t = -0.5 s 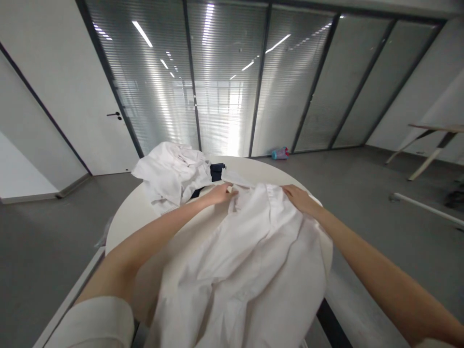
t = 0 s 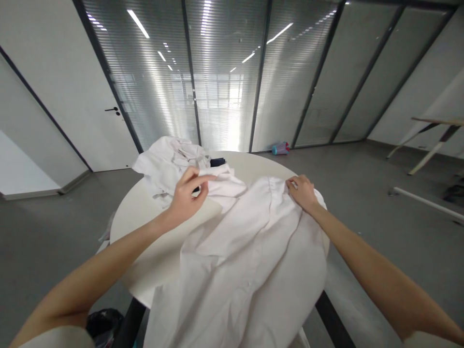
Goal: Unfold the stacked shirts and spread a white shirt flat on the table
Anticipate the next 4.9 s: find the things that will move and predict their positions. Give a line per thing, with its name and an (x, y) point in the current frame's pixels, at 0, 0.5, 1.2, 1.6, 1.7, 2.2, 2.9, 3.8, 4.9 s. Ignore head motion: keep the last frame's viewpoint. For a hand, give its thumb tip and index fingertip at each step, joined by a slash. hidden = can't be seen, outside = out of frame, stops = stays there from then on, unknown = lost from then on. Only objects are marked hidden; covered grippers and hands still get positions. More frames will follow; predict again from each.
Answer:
white button-up shirt: (243, 261) (231, 267) (236, 267) (230, 241) (230, 238) (237, 244) (234, 245) (238, 238) (241, 234)
left hand: (205, 182)/(215, 180) (122, 247)/(124, 248) (209, 212)/(212, 206) (192, 157)/(194, 148) (191, 159)/(195, 149) (220, 195)/(219, 184) (221, 195)/(221, 189) (114, 234)/(128, 218) (213, 222)/(217, 206)
right hand: (288, 181)/(285, 183) (286, 183)/(284, 185) (273, 175)/(273, 173) (272, 148)/(272, 143) (262, 157)/(263, 150) (251, 187)/(250, 182) (311, 191)/(305, 188) (265, 205)/(261, 196) (296, 215)/(303, 225)

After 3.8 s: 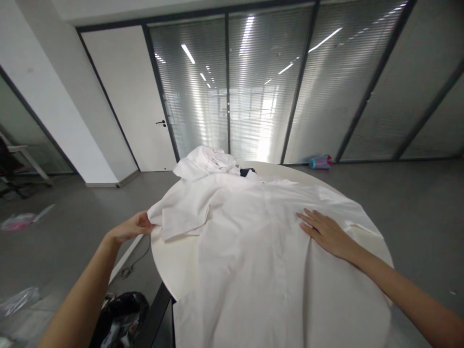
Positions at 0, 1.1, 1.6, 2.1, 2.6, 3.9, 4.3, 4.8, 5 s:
white button-up shirt: (265, 256) (275, 250) (282, 251) (291, 256) (277, 276) stops
white long-sleeved shirt: (204, 161) (204, 161) (204, 161) (204, 161) (204, 161) (234, 184) (234, 191) (232, 178) (226, 179)
left hand: (155, 227)/(165, 215) (240, 233)/(245, 217) (239, 231)/(244, 218) (239, 231)/(244, 218) (232, 209)/(236, 204) (237, 228)/(241, 219) (218, 193)/(215, 180) (202, 165)/(199, 160) (187, 185)/(185, 182)
right hand: (300, 225)/(295, 214) (342, 244)/(352, 259) outside/(331, 315) outside unknown

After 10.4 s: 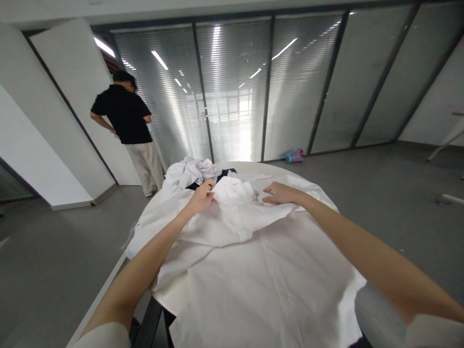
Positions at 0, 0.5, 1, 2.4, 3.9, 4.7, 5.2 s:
white long-sleeved shirt: (228, 215) (228, 208) (223, 197) (222, 194) hidden (256, 248) (250, 237)
left hand: (213, 194)/(216, 188) (208, 190)/(209, 190) (203, 181)/(205, 173) (211, 191)/(201, 168) unknown
right hand: (261, 200)/(262, 195) (258, 198)/(253, 195) (241, 184)/(244, 185) (246, 188)/(252, 162) unknown

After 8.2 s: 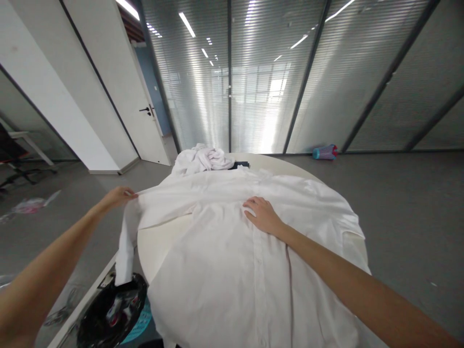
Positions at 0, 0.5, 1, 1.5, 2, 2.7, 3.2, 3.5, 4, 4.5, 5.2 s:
white long-sleeved shirt: (249, 254) (248, 254) (243, 260) (248, 264) (247, 257) (250, 245) stops
right hand: (246, 212)/(243, 207) (247, 212)/(244, 208) (352, 340)/outside outside (367, 343)/(360, 341) (316, 244)/(311, 239) (302, 238)/(299, 231) (301, 237)/(298, 233) (271, 227)/(269, 212) (272, 227)/(269, 213) (274, 218)/(270, 207)

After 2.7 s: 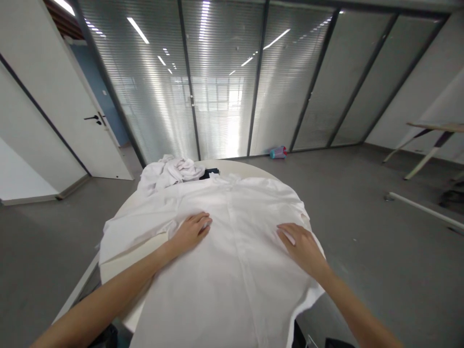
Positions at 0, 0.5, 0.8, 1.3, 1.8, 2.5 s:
left hand: (208, 227)/(212, 222) (206, 230)/(212, 221) (207, 229)/(212, 221) (205, 229)/(211, 221) (198, 226)/(204, 224) (214, 230)/(214, 218)
right hand: (278, 232)/(275, 229) (268, 229)/(266, 224) (268, 229)/(265, 225) (243, 226)/(240, 213) (244, 225)/(241, 213) (245, 217)/(241, 208)

